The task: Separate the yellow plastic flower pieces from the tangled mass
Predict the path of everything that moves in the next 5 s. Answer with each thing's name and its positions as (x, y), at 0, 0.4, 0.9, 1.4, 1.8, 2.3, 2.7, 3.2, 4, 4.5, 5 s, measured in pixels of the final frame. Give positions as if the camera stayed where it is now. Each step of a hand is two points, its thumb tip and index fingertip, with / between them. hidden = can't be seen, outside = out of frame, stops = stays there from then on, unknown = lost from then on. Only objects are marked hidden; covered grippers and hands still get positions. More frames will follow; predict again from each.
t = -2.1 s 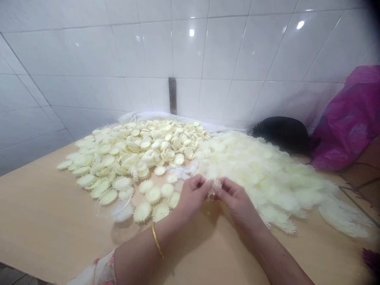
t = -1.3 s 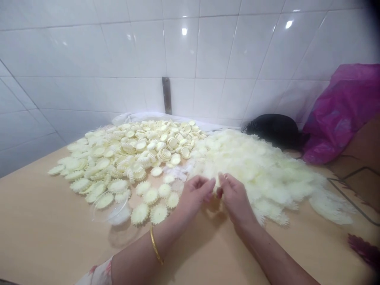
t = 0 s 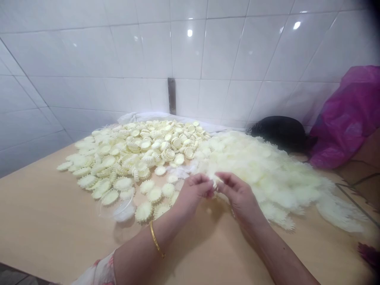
small stack of yellow plastic flower pieces: (216, 186) (214, 186) (211, 190) (220, 188) (214, 186) (217, 186) (216, 187) (200, 192) (199, 193) (199, 193) (205, 190)
left hand: (216, 183)/(212, 186) (215, 181)/(211, 183) (215, 179)/(207, 187) (221, 184)/(219, 184) (215, 182)/(213, 186) (218, 187)/(212, 189) (215, 184)/(211, 183) (199, 171)/(216, 174) (189, 167)/(213, 174) (209, 188)/(207, 171) (206, 173)/(218, 175)
right hand: (218, 181)/(216, 176) (218, 184)/(216, 176) (214, 185)/(212, 184) (224, 178)/(223, 187) (219, 182)/(216, 187) (220, 181)/(221, 191) (219, 181)/(217, 183) (206, 196)/(199, 201) (206, 197)/(202, 201) (209, 191)/(215, 179) (203, 190)/(222, 166)

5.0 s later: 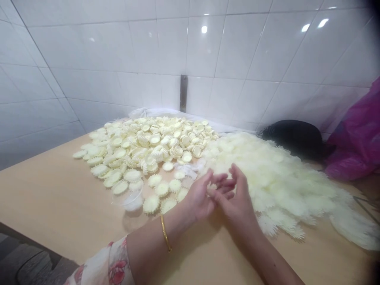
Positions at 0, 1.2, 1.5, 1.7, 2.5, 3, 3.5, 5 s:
small stack of yellow plastic flower pieces: (212, 188) (213, 190) (226, 186) (223, 186) (226, 183) (222, 183) (217, 184) (227, 189)
left hand: (215, 171)/(226, 174) (205, 162)/(222, 172) (227, 181)/(226, 185) (223, 180)/(223, 185) (226, 183)/(222, 183) (219, 181)/(217, 182) (222, 176)/(221, 182) (219, 173)/(215, 185)
right hand: (211, 188)/(231, 165) (217, 190)/(212, 180) (228, 181)/(226, 183) (227, 180)/(223, 181) (234, 176)/(231, 187) (229, 179)/(224, 182) (225, 188)/(217, 180) (232, 178)/(233, 190)

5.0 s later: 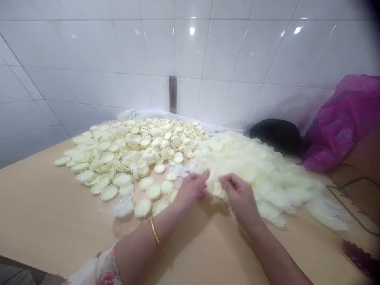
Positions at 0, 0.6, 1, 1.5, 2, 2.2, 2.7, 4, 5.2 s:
left hand: (208, 172)/(206, 184) (212, 179)/(207, 188) (216, 184)/(211, 187) (215, 183)/(206, 184) (216, 180)/(211, 184) (215, 178)/(210, 185) (211, 175)/(211, 188) (216, 190)/(214, 192) (217, 185)/(209, 189)
right hand: (220, 177)/(222, 188) (215, 182)/(213, 182) (216, 177)/(210, 186) (216, 183)/(212, 186) (221, 178)/(215, 179) (221, 180)/(214, 178) (215, 182)/(216, 184) (221, 179)/(218, 186) (221, 177)/(219, 187)

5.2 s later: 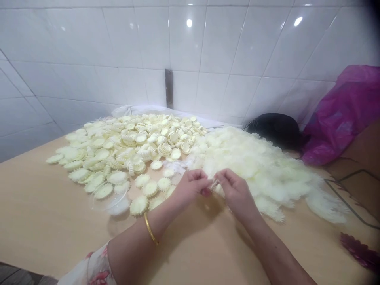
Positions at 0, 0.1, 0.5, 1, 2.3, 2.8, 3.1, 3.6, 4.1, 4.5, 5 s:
small stack of yellow plastic flower pieces: (214, 184) (214, 182) (216, 186) (214, 183) (214, 184) (213, 183) (211, 182) (214, 188) (215, 184) (213, 188) (202, 173)
left hand: (215, 181)/(207, 185) (214, 179)/(207, 184) (216, 184)/(209, 186) (211, 185)/(207, 186) (215, 183)/(205, 187) (209, 184)/(202, 186) (214, 186)/(208, 189) (215, 183)/(211, 193) (213, 179)/(208, 188) (210, 181)/(208, 185) (200, 167)/(195, 176)
right hand: (219, 173)/(217, 183) (217, 174)/(213, 181) (216, 177)/(216, 185) (220, 173)/(222, 184) (220, 179)/(218, 184) (219, 177)/(219, 181) (214, 179)/(214, 181) (217, 178)/(216, 186) (218, 173)/(221, 182) (218, 178)/(219, 188) (237, 165)/(236, 175)

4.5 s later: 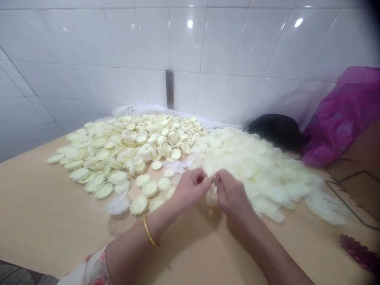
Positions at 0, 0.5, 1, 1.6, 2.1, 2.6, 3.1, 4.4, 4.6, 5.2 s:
small stack of yellow plastic flower pieces: (213, 188) (202, 173) (202, 185) (202, 187) (202, 185) (197, 185) (200, 187) (178, 164) (173, 157) (182, 163)
left hand: (210, 181)/(208, 185) (199, 167)/(194, 176) (209, 179)/(208, 175) (210, 176)/(205, 181) (209, 173)/(205, 179) (209, 175)/(206, 178) (210, 176)/(206, 184) (181, 162)/(176, 156) (176, 158)/(171, 154) (183, 163)/(180, 158)
right hand: (218, 179)/(218, 188) (236, 165)/(236, 175) (222, 172)/(226, 177) (228, 167)/(223, 172) (218, 174)/(220, 178) (228, 172)/(221, 169) (216, 176)/(214, 181) (209, 198)/(209, 207) (195, 206)/(191, 210) (198, 152)/(197, 151)

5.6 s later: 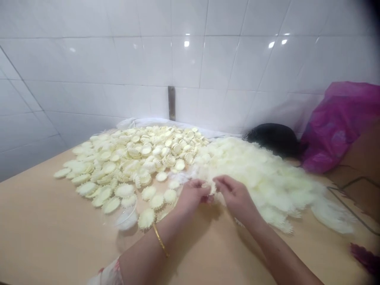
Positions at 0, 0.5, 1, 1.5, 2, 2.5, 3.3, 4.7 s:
small stack of yellow plastic flower pieces: (211, 188) (212, 194) (216, 190) (218, 196) (202, 188) (201, 185) (189, 184) (211, 187)
left hand: (213, 187)/(208, 186) (216, 182)/(207, 194) (218, 191)/(211, 191) (222, 189)/(216, 195) unknown
right hand: (216, 182)/(212, 186) (215, 185)/(210, 193) (220, 184)/(220, 184) (218, 185)/(222, 194) (204, 187)/(200, 184) (111, 248)/(115, 241) (191, 194)/(182, 186) (217, 180)/(216, 194)

